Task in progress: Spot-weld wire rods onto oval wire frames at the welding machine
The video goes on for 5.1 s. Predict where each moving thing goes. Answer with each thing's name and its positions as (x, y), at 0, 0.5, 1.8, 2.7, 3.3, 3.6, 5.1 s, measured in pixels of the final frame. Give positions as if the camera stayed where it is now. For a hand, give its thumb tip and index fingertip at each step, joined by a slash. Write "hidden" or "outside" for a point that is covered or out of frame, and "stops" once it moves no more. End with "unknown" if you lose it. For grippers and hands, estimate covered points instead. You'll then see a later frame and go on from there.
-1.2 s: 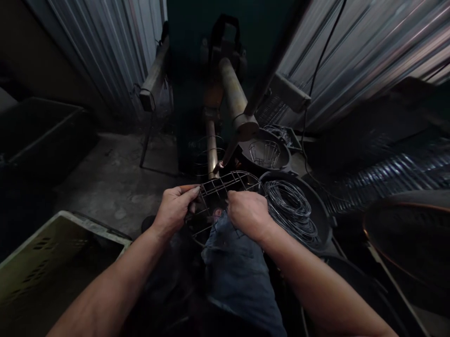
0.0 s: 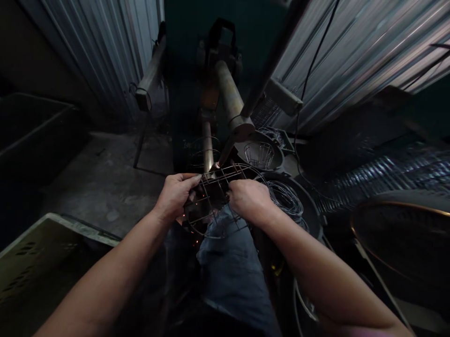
oval wire grid jig: (224, 199) (222, 198) (227, 195) (239, 237) (244, 227) (240, 226) (223, 218)
oval wire frame: (225, 199) (224, 197) (229, 195) (239, 233) (244, 227) (240, 226) (223, 218)
left hand: (206, 176)/(204, 179) (204, 173)/(203, 177) (211, 172)/(210, 174) (223, 218)/(222, 211) (233, 264)/(225, 245) (231, 265)/(223, 240) (217, 249)/(217, 242)
right hand: (231, 195)/(233, 198) (230, 192)/(232, 194) (226, 189)/(236, 189) (265, 224)/(258, 216) (275, 247)/(276, 242) (269, 255)/(270, 251) unknown

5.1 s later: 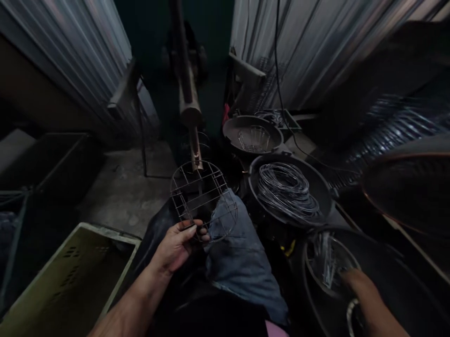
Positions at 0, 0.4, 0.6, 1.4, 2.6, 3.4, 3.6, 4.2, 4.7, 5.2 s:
oval wire grid jig: (204, 201) (197, 195) (197, 197) (196, 188) (199, 175) (193, 168) (192, 166) (190, 165) (195, 159) (195, 162)
oval wire frame: (204, 201) (197, 195) (197, 197) (196, 188) (199, 175) (193, 168) (192, 166) (190, 165) (195, 159) (195, 162)
short wire rod: hidden hidden hidden (285, 214) (200, 174) (194, 165) (192, 162) (190, 160) (196, 156) (195, 160)
left hand: (199, 228)/(201, 222) (191, 220)/(193, 215) (195, 227)/(194, 214) (188, 215)/(186, 198) (190, 200)/(191, 188) (188, 188)/(188, 177) (187, 185)/(188, 175) (186, 182)/(187, 173) (186, 176)/(185, 166) (183, 180)/(184, 170)

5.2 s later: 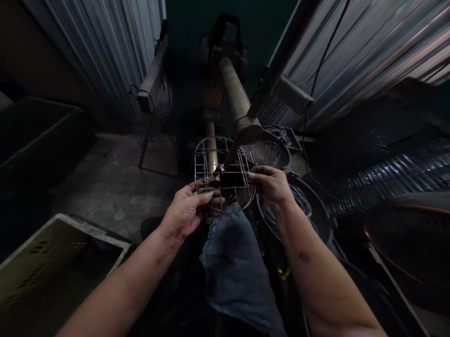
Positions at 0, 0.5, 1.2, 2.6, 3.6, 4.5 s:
oval wire grid jig: (225, 176) (208, 266) (203, 265) (207, 272) (184, 260) (235, 257)
oval wire frame: (225, 176) (208, 258) (203, 252) (210, 255) (200, 170) (211, 174)
left hand: (213, 197)/(211, 182) (176, 275)/(196, 250) (166, 264)/(171, 245) (164, 271)/(173, 257) (155, 264)/(157, 247) (211, 251)/(210, 237)
right hand: (248, 176)/(252, 173) (274, 231)/(270, 218) (238, 241)/(233, 236) (233, 241)/(231, 230) (231, 171)/(232, 166) (282, 203)/(282, 201)

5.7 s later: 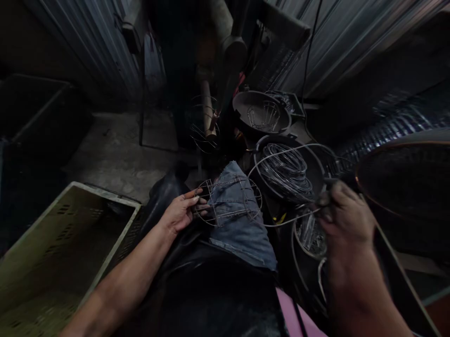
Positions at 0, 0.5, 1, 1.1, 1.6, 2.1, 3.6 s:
oval wire grid jig: (229, 200) (218, 215) (229, 219) (228, 217) (227, 222) (229, 222) (232, 218)
oval wire frame: (292, 184) (331, 165) (244, 205) (231, 212) (228, 223) (230, 223) (232, 219)
left hand: (200, 200)/(202, 191) (199, 215)/(209, 219) (197, 200)/(202, 197) (191, 196)/(202, 198) (198, 216)/(201, 196) (199, 214)/(202, 198) (203, 216)/(205, 194)
right hand: (339, 183)/(332, 183) (365, 190)/(363, 189) (278, 217)/(277, 216) (266, 221)/(265, 222) (259, 233)/(259, 232) (264, 218)/(266, 214) (265, 216)/(267, 209)

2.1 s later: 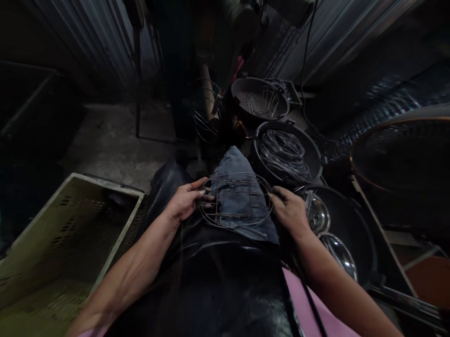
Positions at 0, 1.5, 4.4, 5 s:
left hand: (206, 193)/(207, 179) (210, 195)/(210, 175) (215, 174)/(213, 166) (215, 167)/(214, 166)

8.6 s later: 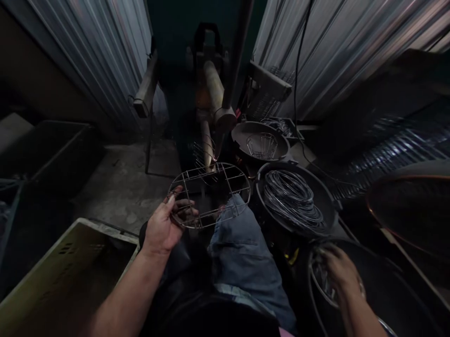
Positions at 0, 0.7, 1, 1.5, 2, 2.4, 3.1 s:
oval wire grid jig: (210, 196) (210, 196) (216, 203) (218, 207) (217, 210) (216, 210) (216, 201)
oval wire frame: (210, 196) (210, 196) (216, 203) (218, 207) (217, 210) (216, 210) (216, 201)
short wire rod: hidden (217, 187) (220, 192) (219, 198) (220, 204) (219, 202) (218, 194)
left hand: (175, 199)/(181, 188) (176, 192)/(181, 186) (192, 200)/(187, 189) (193, 204)/(189, 195) (193, 206)/(188, 196) (190, 205)/(184, 194) (190, 197)/(184, 187)

